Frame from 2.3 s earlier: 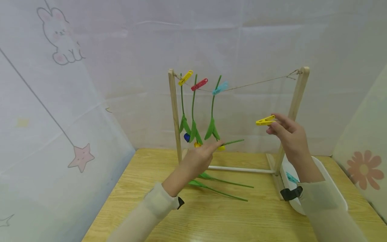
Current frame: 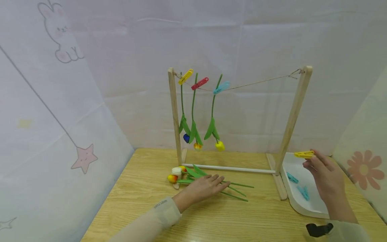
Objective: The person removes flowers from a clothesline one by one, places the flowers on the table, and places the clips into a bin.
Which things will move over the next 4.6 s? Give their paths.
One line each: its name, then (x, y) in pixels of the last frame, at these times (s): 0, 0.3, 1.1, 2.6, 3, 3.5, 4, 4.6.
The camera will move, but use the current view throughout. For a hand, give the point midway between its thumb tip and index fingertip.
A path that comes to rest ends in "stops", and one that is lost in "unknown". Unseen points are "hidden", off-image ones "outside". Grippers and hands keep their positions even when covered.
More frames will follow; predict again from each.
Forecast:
yellow clothespin: (304, 155) (309, 158) (304, 183) (304, 183) (304, 183) (304, 183) hidden hidden
left hand: (216, 185) (216, 186) (216, 182) (213, 154) (213, 147) (210, 136) (203, 128) (204, 117)
right hand: (306, 155) (311, 158) (327, 166) (303, 143) (292, 135) (277, 122) (265, 105) (253, 89)

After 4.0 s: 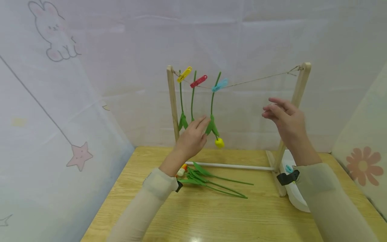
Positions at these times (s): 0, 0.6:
left hand: (202, 126) (203, 115)
right hand: (264, 103) (251, 86)

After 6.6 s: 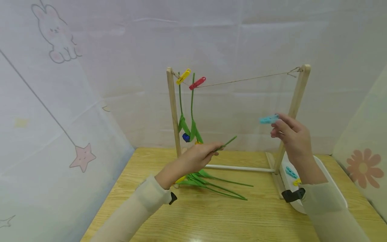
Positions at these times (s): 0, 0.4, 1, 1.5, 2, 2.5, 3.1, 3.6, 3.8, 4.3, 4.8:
yellow tulip: (204, 157) (204, 168) (205, 181) (200, 187) (200, 192) (200, 196) stops
light blue clothespin: (269, 120) (274, 123) (281, 126) (285, 131) (293, 139) (304, 149) (312, 153) (316, 156) (298, 172) stops
left hand: (215, 150) (217, 165) (217, 178) (216, 184) (215, 190) (213, 196) (214, 192) (214, 189) (212, 186) (206, 174) (200, 161)
right hand: (270, 118) (276, 122) (285, 126) (289, 130) (297, 139) (307, 147) (315, 152) (319, 153) (319, 154) (314, 149) (304, 138)

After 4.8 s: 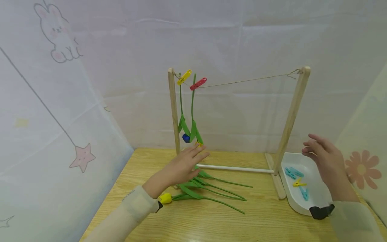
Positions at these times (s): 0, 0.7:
left hand: (200, 162) (192, 143)
right hand: (303, 139) (285, 124)

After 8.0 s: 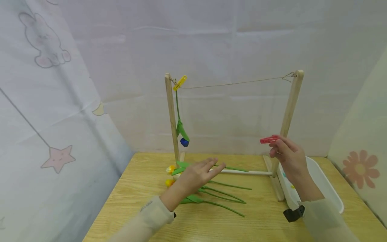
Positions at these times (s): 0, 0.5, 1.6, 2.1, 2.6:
orange-yellow tulip: (203, 166) (201, 175) (200, 185) (199, 188) (199, 188)
red clothespin: (269, 140) (277, 144) (299, 161) (307, 171) (312, 178)
left hand: (212, 166) (213, 175) (214, 190) (214, 195) (214, 196)
right hand: (270, 139) (279, 144) (300, 160) (309, 170) (313, 178)

